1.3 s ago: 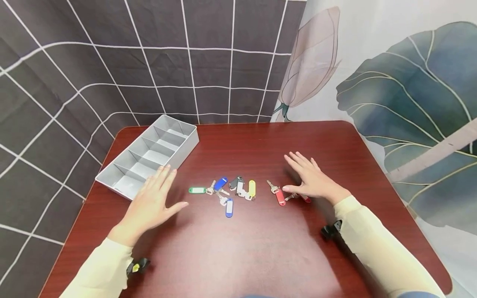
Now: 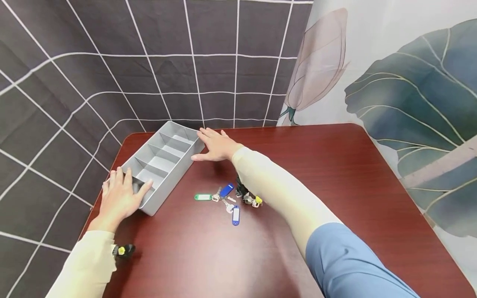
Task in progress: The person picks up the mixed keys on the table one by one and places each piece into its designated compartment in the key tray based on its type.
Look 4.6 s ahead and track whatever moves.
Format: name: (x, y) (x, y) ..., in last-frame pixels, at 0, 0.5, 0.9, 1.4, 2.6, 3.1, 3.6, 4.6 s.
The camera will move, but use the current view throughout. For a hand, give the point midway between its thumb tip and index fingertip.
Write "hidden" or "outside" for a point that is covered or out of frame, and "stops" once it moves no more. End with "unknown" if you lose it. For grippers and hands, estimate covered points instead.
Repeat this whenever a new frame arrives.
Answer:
gray compartment tray: (157, 166) (156, 166) (156, 166) (156, 166) (190, 161) (212, 159) (233, 157) (250, 160)
right hand: (197, 144) (190, 141) (192, 141) (193, 140) (229, 147) (250, 145) (272, 149) (289, 150)

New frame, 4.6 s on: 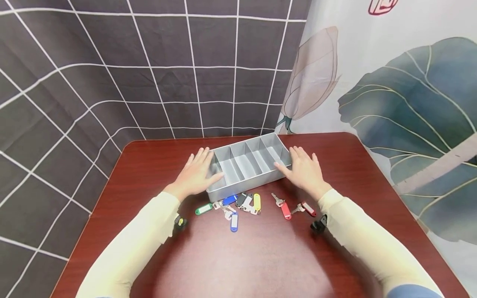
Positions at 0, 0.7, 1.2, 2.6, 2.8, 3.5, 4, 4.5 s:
right hand: (286, 156) (276, 142) (278, 144) (284, 153) stops

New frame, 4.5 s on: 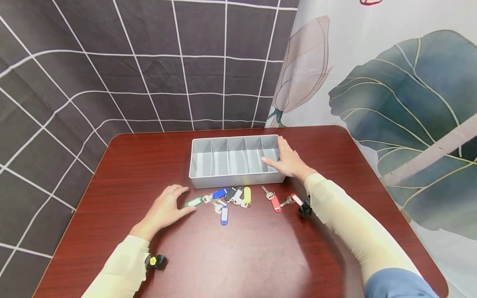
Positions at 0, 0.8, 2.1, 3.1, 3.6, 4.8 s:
key with green tag: (198, 201) (197, 200) (194, 195) (192, 159) (197, 156) (203, 163)
left hand: (194, 199) (193, 202) (188, 193) (185, 155) (193, 151) (206, 151)

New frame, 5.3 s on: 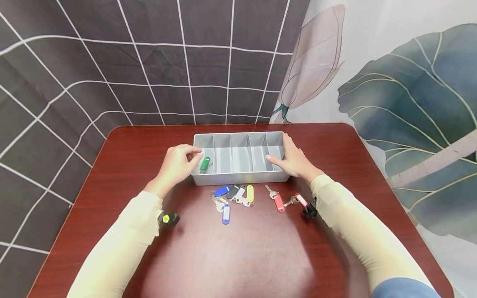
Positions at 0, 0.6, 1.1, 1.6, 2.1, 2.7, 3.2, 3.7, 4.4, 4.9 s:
key with black tag: (233, 192) (233, 192) (233, 192) (233, 191) (231, 191) (231, 192) (230, 192) (231, 189) (229, 166) (225, 154)
left hand: (204, 153) (222, 187) (234, 193) (236, 194) (232, 193) (228, 192) (227, 191) (228, 188) (226, 165) (223, 152)

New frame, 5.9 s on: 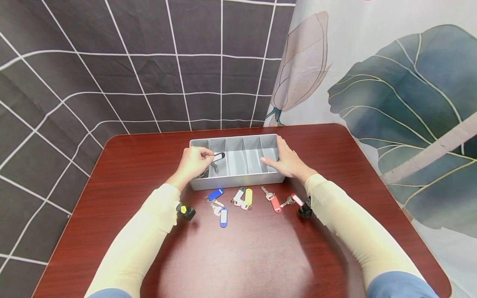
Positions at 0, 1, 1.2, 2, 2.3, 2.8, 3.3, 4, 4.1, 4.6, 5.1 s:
key with black tag: (218, 158) (219, 172) stops
left hand: (216, 155) (217, 161) (220, 168) (233, 193) (235, 198) (240, 200) (240, 200) (238, 199) (238, 198) (234, 193) (233, 189)

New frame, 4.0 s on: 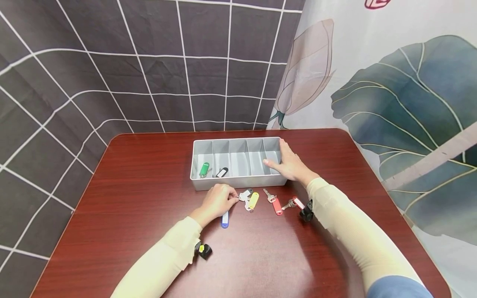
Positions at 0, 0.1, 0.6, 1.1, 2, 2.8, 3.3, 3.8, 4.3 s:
key with black tag: (245, 195) (245, 195) (241, 195) (234, 194) (237, 176) (224, 165) stops
left hand: (241, 200) (240, 200) (237, 194) (236, 190) (237, 168) (224, 158) (225, 160) (224, 158) (224, 153)

